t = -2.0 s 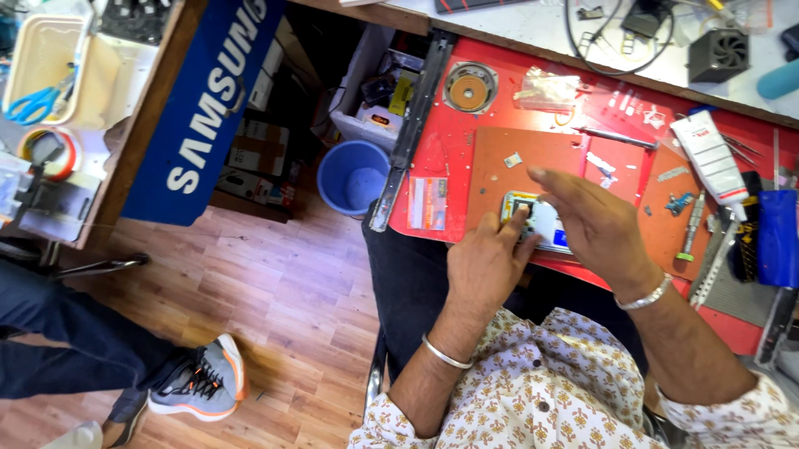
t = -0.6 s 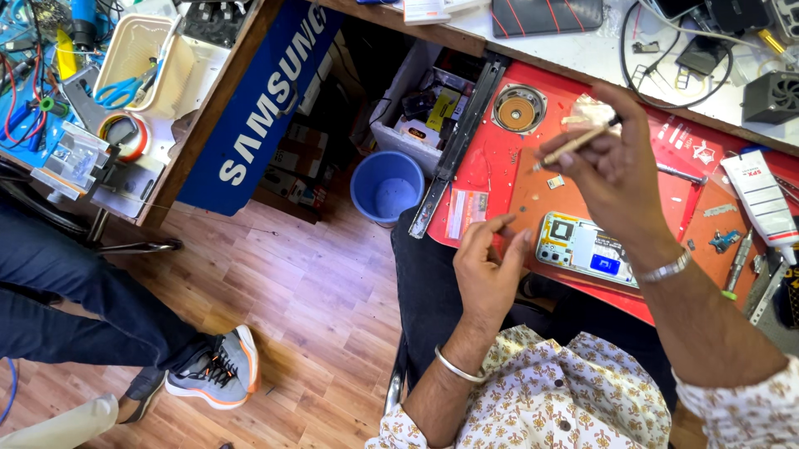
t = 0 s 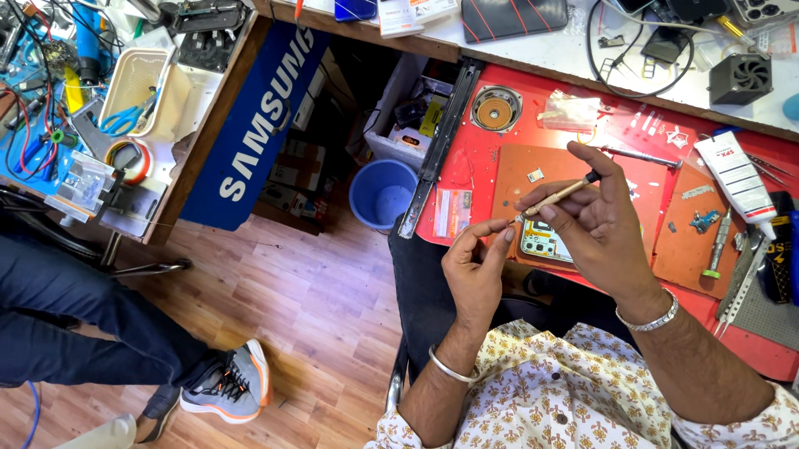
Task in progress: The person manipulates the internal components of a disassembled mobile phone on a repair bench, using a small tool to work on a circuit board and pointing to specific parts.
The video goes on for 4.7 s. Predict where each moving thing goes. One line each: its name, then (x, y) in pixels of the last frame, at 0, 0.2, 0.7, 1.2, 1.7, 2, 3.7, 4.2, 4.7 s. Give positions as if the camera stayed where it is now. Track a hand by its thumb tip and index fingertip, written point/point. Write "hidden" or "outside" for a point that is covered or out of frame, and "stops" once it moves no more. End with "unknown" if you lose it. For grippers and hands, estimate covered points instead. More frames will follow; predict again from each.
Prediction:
left hand: (509, 233)/(503, 224) (509, 233)/(504, 225) (509, 235)/(502, 227) (510, 230)/(497, 213) (537, 244)/(525, 222) (535, 245)/(527, 219) unknown
right hand: (546, 210)/(569, 148) (546, 211)/(570, 149) (548, 213)/(571, 153) (544, 212)/(572, 154) (553, 201)/(567, 154) (549, 202)/(555, 157) unknown

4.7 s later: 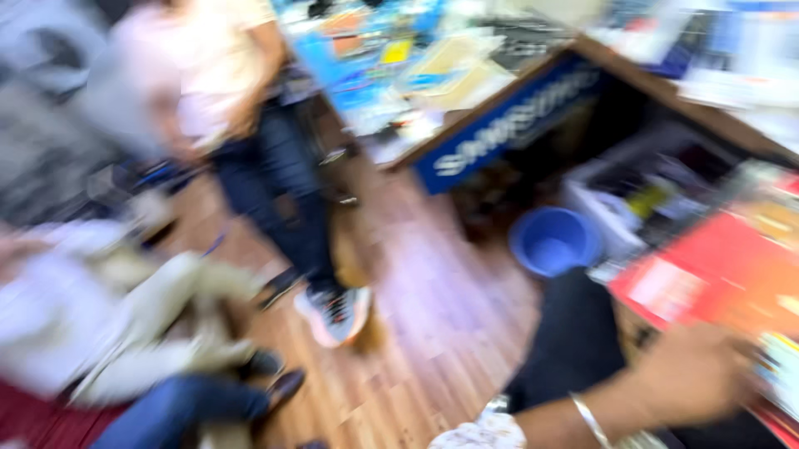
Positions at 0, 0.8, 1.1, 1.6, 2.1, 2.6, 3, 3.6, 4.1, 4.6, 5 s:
gold precision screwdriver with black cap: hidden outside (797, 271) outside outside outside outside outside outside outside outside
left hand: (754, 388)/(732, 378) (649, 284)/(555, 228) (494, 259)/(405, 243) (726, 315)/(727, 286) (796, 334)/outside (787, 342)/(796, 337) (780, 333)/(796, 332) (743, 327)/(740, 325) (726, 287)/(724, 278) (715, 286)/(726, 272) (722, 281)/(723, 268)
right hand: (751, 295)/(764, 274) (793, 275)/outside (785, 277)/outside outside outside outside outside outside outside outside outside

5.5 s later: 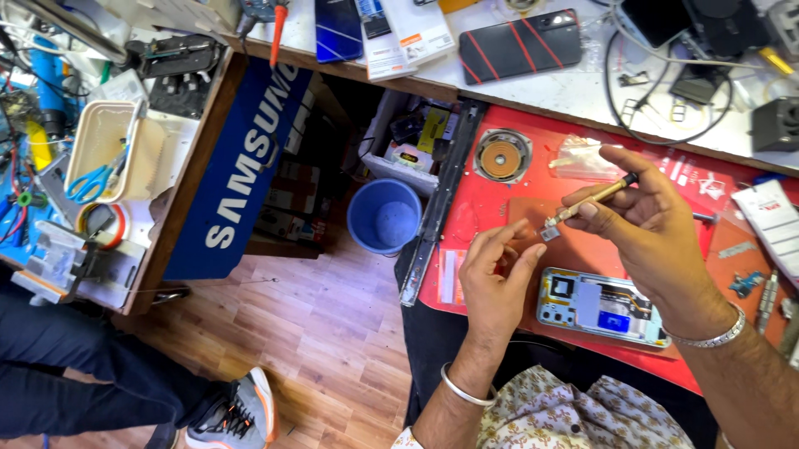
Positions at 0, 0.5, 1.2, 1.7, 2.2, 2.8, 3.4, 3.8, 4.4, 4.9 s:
gold precision screwdriver with black cap: (593, 198) (616, 225) (631, 231) (636, 250) (609, 308) (602, 300) (621, 295) (625, 294) (629, 298) (611, 320)
left hand: (539, 251)/(523, 224) (559, 261)/(556, 248) (565, 263)/(560, 253) (561, 274)/(559, 263) (505, 276)/(509, 266) (516, 288)/(511, 278) (556, 305)/(554, 295) (558, 309)/(559, 300) (543, 296)/(547, 292) (538, 292)/(540, 289)
right hand: (588, 208)/(601, 152) (615, 232)/(629, 175) (626, 241)/(644, 182) (622, 256)/(654, 206) (605, 313)/(623, 273) (600, 306)/(614, 265) (627, 293)/(646, 257) (633, 293)/(651, 254) (638, 298)/(665, 272) (617, 332)/(645, 311)

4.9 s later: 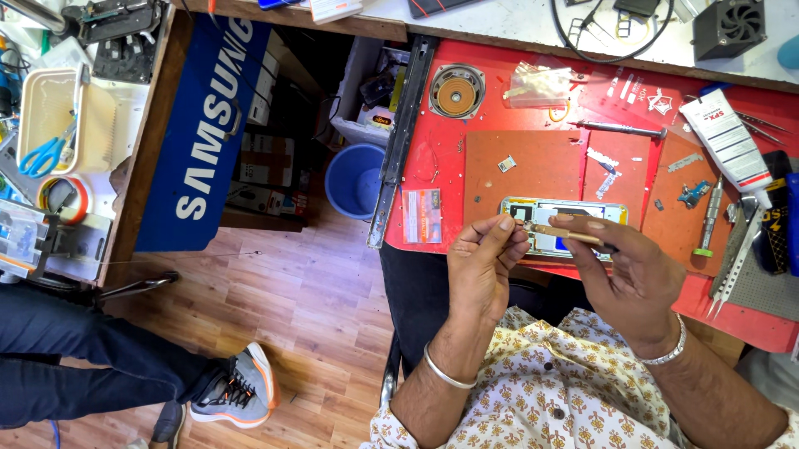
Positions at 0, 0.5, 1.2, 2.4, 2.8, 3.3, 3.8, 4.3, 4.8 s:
gold precision screwdriver with black cap: (564, 233) (566, 218) (545, 223) hidden (596, 207) (588, 221) (581, 227) (562, 240) (558, 243)
left hand: (502, 223)/(505, 220) (444, 215)/(451, 206) (455, 219)/(453, 212) (483, 228)/(480, 216) (498, 230)/(508, 223) (505, 234)/(520, 233) (509, 232)/(523, 233) (474, 225)/(473, 213) (503, 254)/(494, 224)
right hand: (571, 245)/(593, 218) (568, 226)/(579, 194) (551, 228)/(546, 204) (546, 231)/(539, 201) (576, 215)/(597, 175) (575, 230)/(607, 181) (574, 238)/(601, 190) (560, 248)/(568, 207) (556, 249)/(557, 213)

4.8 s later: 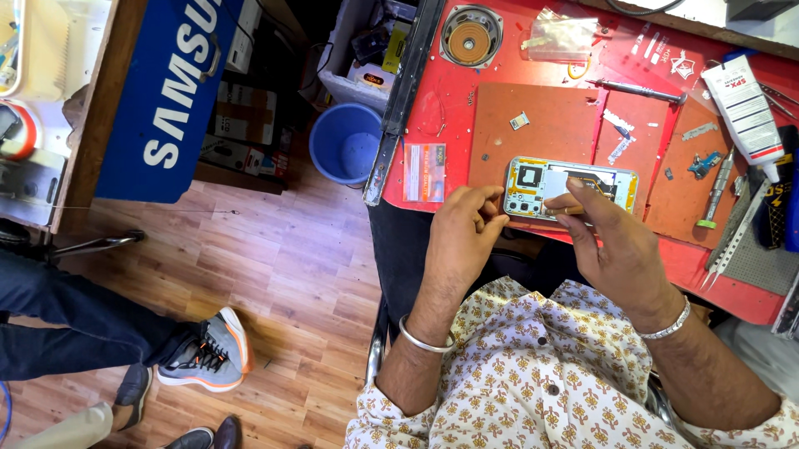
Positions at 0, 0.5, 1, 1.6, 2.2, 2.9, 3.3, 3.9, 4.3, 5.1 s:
gold precision screwdriver with black cap: (569, 211) hidden hidden hidden hidden hidden hidden (521, 60) (525, 48) (612, 125)
left hand: (506, 222)/(499, 190) (505, 219)/(499, 193) (506, 218)/(500, 192) (506, 218)/(499, 194) (464, 114)/(458, 91) (449, 107)/(453, 79) (458, 115)/(463, 94) (449, 130)/(454, 97) (449, 123)/(444, 88) (527, 149)/(530, 128)
right hand: (564, 218)/(574, 178) (558, 219)/(554, 187) (547, 222)/(549, 196) (550, 234)/(540, 200) (563, 218)/(556, 189) (561, 222)/(553, 190) (557, 223)/(552, 195) (526, 61)/outside (523, 52)/outside (613, 127)/(651, 78)

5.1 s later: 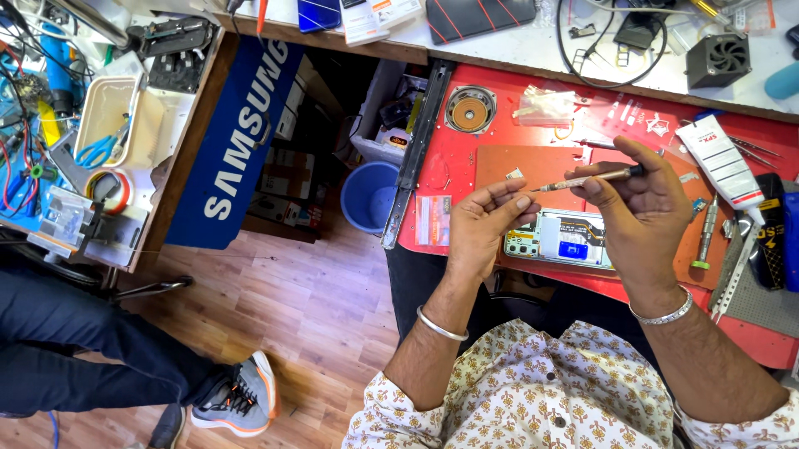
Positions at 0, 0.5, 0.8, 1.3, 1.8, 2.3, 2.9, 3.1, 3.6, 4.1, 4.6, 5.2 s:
gold precision screwdriver with black cap: (587, 180) (591, 185) (590, 187) (592, 197) (598, 196) (588, 197) (538, 236) (527, 234) hidden hidden hidden hidden
left hand: (521, 200)/(523, 182) (531, 210)/(538, 196) (529, 211)/(535, 201) (529, 210)/(534, 202) (531, 211)/(535, 201) (530, 214)/(535, 204) (460, 217)/(461, 203) (447, 217)/(448, 202) (450, 216)/(449, 205) (467, 222)/(468, 210) (474, 225)/(472, 210) (478, 227)/(473, 210)
right hand: (587, 181)/(614, 142) (601, 179)/(613, 149) (599, 181)/(613, 150) (591, 198)/(614, 167) (597, 194)/(622, 170) (590, 202)/(610, 159) (541, 241)/(540, 207) (532, 240)/(527, 208) (519, 242)/(497, 213) (511, 247)/(503, 205) (516, 236)/(507, 206) (515, 241)/(503, 216)

